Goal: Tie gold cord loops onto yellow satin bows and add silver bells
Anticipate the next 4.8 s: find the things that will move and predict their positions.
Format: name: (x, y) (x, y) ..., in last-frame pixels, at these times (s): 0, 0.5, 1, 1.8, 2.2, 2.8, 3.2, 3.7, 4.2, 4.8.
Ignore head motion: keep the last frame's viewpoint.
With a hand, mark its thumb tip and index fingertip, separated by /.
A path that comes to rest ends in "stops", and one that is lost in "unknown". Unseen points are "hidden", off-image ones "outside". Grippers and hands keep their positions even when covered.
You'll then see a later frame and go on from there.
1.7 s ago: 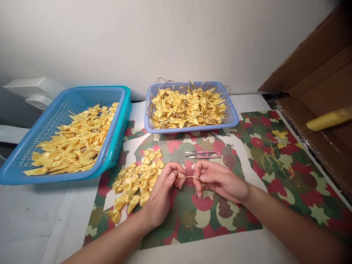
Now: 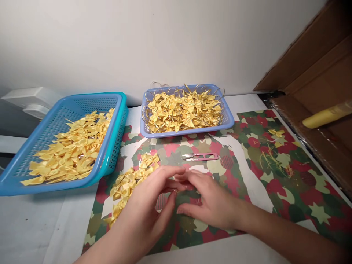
thin gold cord: (187, 187) (190, 180) (189, 180) (189, 201) (195, 191) (206, 175) (199, 178) (221, 159) (234, 158) hidden
left hand: (174, 195)/(188, 173) (169, 192)/(177, 173) (171, 187)/(177, 176) (175, 217)/(190, 196) (208, 193)/(207, 198) (199, 177)/(187, 195) (198, 177)/(186, 195) (196, 174)/(189, 191) (201, 180)/(197, 194) (179, 261)/outside
right hand: (180, 206)/(175, 187) (204, 178)/(208, 189) (208, 171)/(206, 168) (204, 176)/(213, 187) (205, 181)/(207, 195) (218, 164)/(223, 177) (203, 180)/(204, 187) (238, 150)/(248, 160) (271, 143)/(271, 150) (203, 165)/(201, 156)

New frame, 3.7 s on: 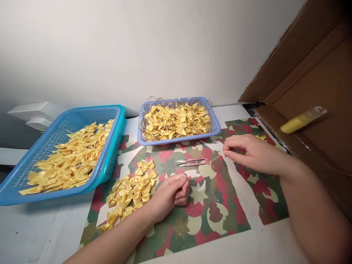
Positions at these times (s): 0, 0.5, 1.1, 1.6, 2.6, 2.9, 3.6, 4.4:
thin gold cord: (209, 162) (220, 161) hidden hidden outside outside outside hidden
metal thread snips: (193, 162) (193, 162) (194, 162) outside (196, 263) (196, 263) (215, 253) hidden
left hand: (188, 176)/(182, 193) (192, 183)/(189, 197) (172, 263)/outside outside outside outside outside unknown
right hand: (223, 153)/(232, 162) (249, 147)/(250, 152) (195, 169)/(193, 161) outside (189, 232)/outside (189, 232)/outside (209, 219)/(210, 246) unknown

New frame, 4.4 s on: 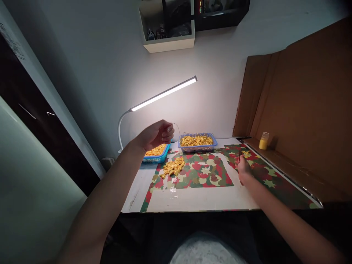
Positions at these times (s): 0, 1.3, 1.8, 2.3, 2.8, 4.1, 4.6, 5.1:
left hand: (173, 126)/(165, 132) (189, 160)/(190, 155) (180, 162)/(179, 157) (185, 165)/(186, 160) (172, 163)/(170, 159) (165, 169)/(164, 165) (178, 158)/(178, 154) (192, 156)/(193, 154)

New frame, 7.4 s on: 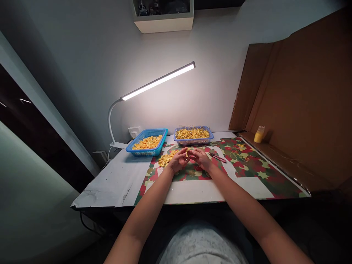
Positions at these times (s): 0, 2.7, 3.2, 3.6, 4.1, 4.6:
right hand: (191, 148)/(187, 147) (188, 156)/(187, 155) (188, 156)/(187, 154) (187, 155)/(186, 154) (191, 150)/(192, 148) (191, 153)/(188, 155)

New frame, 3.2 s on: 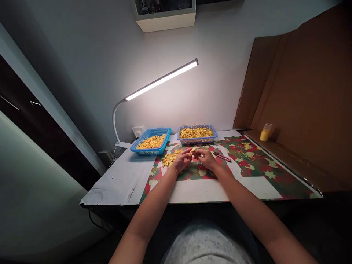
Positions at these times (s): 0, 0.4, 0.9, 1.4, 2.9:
yellow satin bow: (193, 152) (193, 153) (194, 151) (193, 153) (197, 160)
left hand: (187, 148)/(191, 147) (188, 148)/(191, 147) (188, 148)/(190, 147) (192, 151)/(194, 149) (200, 160)/(199, 156)
right hand: (192, 155)/(191, 153) (191, 155)/(189, 153) (195, 149)/(195, 147) (195, 152)/(192, 154) (207, 139)/(206, 138)

